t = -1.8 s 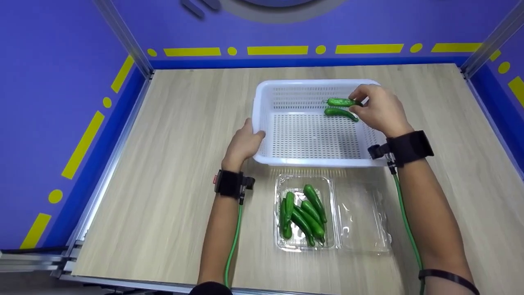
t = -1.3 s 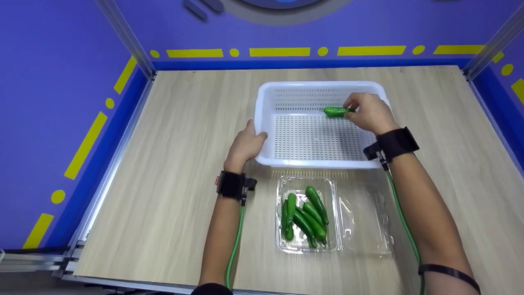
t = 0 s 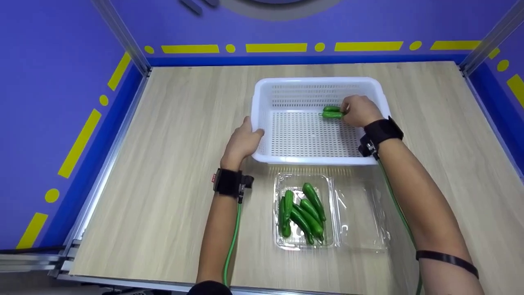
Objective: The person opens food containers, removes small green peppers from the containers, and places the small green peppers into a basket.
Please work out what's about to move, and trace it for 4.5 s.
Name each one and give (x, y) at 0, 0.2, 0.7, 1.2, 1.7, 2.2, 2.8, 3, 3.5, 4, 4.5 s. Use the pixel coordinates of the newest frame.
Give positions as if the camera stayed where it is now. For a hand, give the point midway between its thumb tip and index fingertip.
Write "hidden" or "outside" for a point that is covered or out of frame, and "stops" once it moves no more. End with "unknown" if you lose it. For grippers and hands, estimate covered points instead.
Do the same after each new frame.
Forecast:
right hand: (347, 120) (346, 120) (347, 119) (348, 118) (348, 118) (348, 118) (349, 106) (349, 102) (349, 100) (345, 115) (341, 141)

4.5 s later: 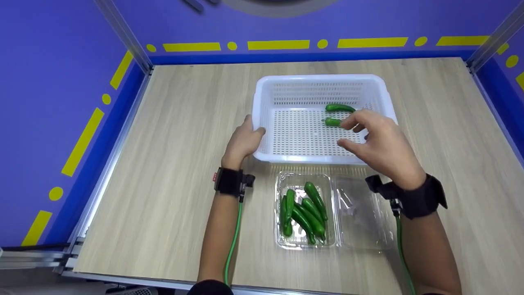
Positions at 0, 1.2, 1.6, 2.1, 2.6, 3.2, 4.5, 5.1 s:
slender green pepper: (290, 205) (290, 205) (290, 205) (293, 209) (294, 210) (285, 204) (311, 163) (334, 145)
right hand: (344, 139) (304, 203) (297, 208) (301, 203) (303, 202) (297, 198) (320, 166) (344, 150)

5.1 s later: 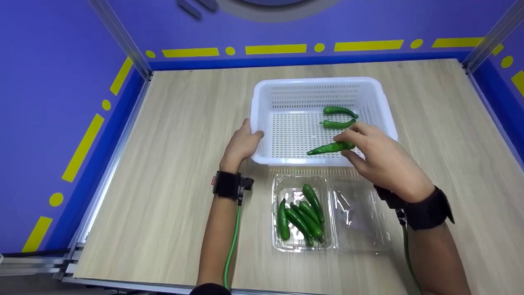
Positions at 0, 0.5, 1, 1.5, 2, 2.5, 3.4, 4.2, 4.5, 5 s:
slender green pepper: (332, 147) (347, 137) (353, 133) (358, 130) (356, 126) (353, 115) (336, 114) (335, 116) stops
right hand: (341, 152) (355, 143) (363, 139) (369, 136) (366, 133) (362, 122) (346, 118) stops

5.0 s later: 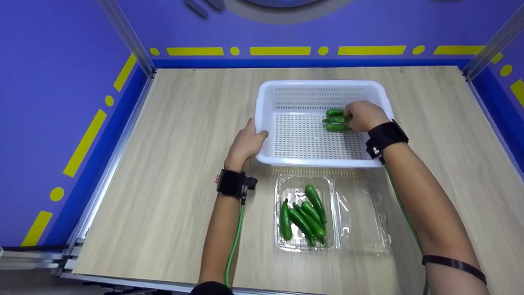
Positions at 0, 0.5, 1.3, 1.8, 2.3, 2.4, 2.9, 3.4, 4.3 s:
right hand: (349, 125) (350, 125) (348, 125) (348, 126) (350, 121) (351, 120) (351, 115) (346, 118) (314, 171)

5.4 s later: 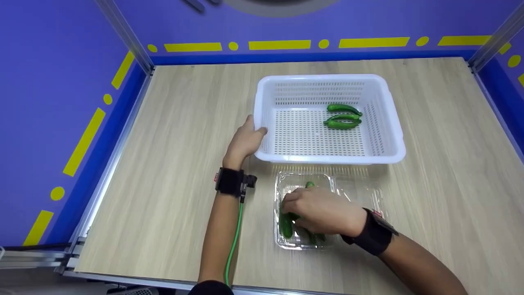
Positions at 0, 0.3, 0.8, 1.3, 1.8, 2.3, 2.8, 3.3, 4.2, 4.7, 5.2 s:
plump green pepper: (286, 221) (286, 222) (285, 222) (288, 223) (290, 223) (291, 221) (298, 210) (305, 198) (310, 187) (320, 167) (334, 140)
right hand: (294, 221) (294, 221) (295, 220) (296, 217) (298, 215) (300, 215) (310, 205) (314, 197) (322, 189) (333, 171) (344, 145)

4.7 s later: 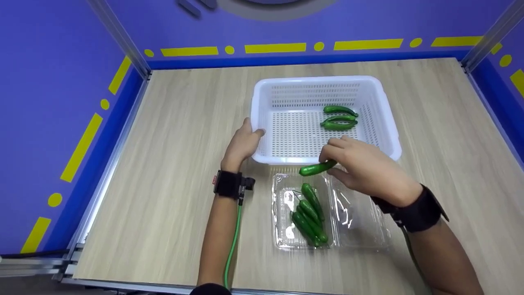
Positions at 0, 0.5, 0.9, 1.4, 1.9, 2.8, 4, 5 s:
plump green pepper: (317, 168) (331, 141) (334, 127) (338, 115) (336, 111) (338, 114) stops
right hand: (330, 172) (340, 146) (343, 135) (346, 122) (344, 118) (348, 115) (348, 114) (346, 100)

